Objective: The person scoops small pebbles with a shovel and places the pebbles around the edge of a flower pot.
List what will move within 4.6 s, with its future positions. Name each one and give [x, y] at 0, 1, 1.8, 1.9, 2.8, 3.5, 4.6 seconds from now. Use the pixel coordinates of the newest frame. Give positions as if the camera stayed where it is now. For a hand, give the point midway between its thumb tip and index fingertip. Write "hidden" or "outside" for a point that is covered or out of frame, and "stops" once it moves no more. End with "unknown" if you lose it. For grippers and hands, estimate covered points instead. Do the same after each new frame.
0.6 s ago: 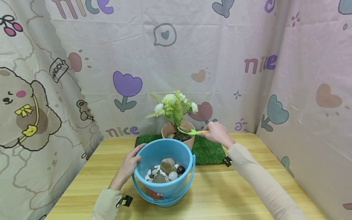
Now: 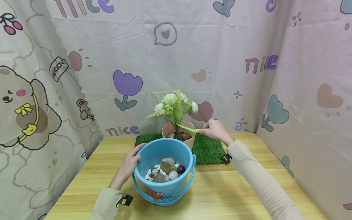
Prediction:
green shovel with orange handle: [192, 130] [189, 133] [179, 136] [179, 137] [173, 153] [178, 168] [175, 171]
right hand: [200, 134] [196, 139] [187, 139] [186, 141] [182, 153] [186, 161] [181, 165]

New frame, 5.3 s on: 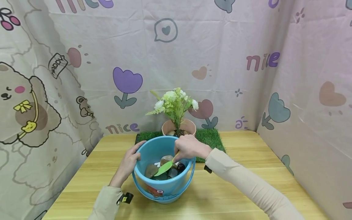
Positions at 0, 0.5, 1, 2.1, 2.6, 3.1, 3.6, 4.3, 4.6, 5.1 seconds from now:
green shovel with orange handle: [167, 166] [165, 163] [163, 160] [168, 151] [170, 147] [174, 142] [180, 133] [185, 132] [184, 134] [183, 135]
gray-brown pebble: [152, 171] [153, 165] [152, 161] [154, 149] [156, 145] [161, 140] [169, 130] [175, 129] [174, 133] [173, 134]
right hand: [172, 163] [172, 160] [171, 158] [175, 153] [176, 149] [181, 144] [187, 137] [189, 134] [190, 136] [188, 137]

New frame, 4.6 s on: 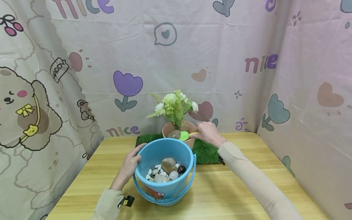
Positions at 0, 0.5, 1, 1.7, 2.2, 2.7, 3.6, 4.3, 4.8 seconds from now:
green shovel with orange handle: [185, 136] [183, 136] [185, 136] [183, 131] [180, 133] [180, 133] [174, 152] [177, 166] [179, 172]
right hand: [190, 138] [188, 138] [191, 138] [190, 133] [189, 137] [188, 140] [183, 155] [186, 160] [184, 166]

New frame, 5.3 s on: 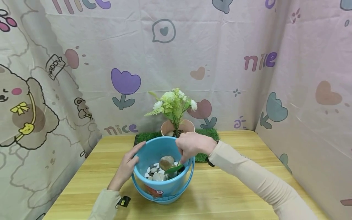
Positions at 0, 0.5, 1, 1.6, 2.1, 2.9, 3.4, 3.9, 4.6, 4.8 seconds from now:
green shovel with orange handle: [177, 169] [178, 164] [179, 170] [174, 166] [173, 165] [172, 165] [165, 163] [164, 161] stops
round white pebble: [172, 174] [172, 174] [171, 173] [166, 165] [164, 165] [162, 165] [156, 163] [153, 162] stops
right hand: [181, 162] [184, 155] [179, 162] [180, 162] [180, 162] [177, 161] [171, 160] [169, 158] stops

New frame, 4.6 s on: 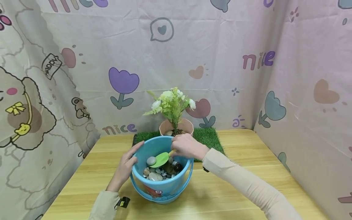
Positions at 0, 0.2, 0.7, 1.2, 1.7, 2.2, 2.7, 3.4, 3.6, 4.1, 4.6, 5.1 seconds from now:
green shovel with orange handle: [162, 159] [162, 159] [160, 157] [160, 155] [162, 154] [171, 145] [183, 137] [191, 130] [191, 129] [189, 127] stops
round white pebble: [151, 161] [151, 161] [147, 158] [147, 156] [148, 153] [157, 144] [169, 135] [181, 127] [180, 126] [182, 124] [181, 129] [181, 129]
right hand: [170, 157] [169, 156] [169, 156] [169, 154] [172, 154] [180, 146] [192, 139] [198, 134] [199, 133] [196, 131] [196, 131] [193, 132]

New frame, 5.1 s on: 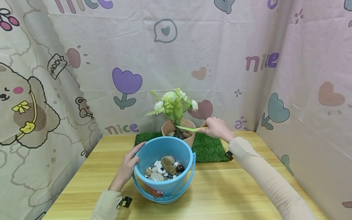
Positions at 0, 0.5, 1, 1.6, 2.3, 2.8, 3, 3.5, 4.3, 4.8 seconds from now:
green shovel with orange handle: [190, 130] [182, 133] [172, 146] [166, 165] [173, 164] [178, 169] [178, 169] [178, 171] [171, 163] [168, 161]
large flat brown stone: [169, 164] [169, 164] [169, 164] [169, 164] [169, 164] [169, 164] [169, 164] [167, 164] [161, 164] [156, 165]
right hand: [195, 133] [189, 136] [180, 148] [174, 163] [180, 161] [182, 162] [182, 162] [181, 163] [177, 161] [176, 160]

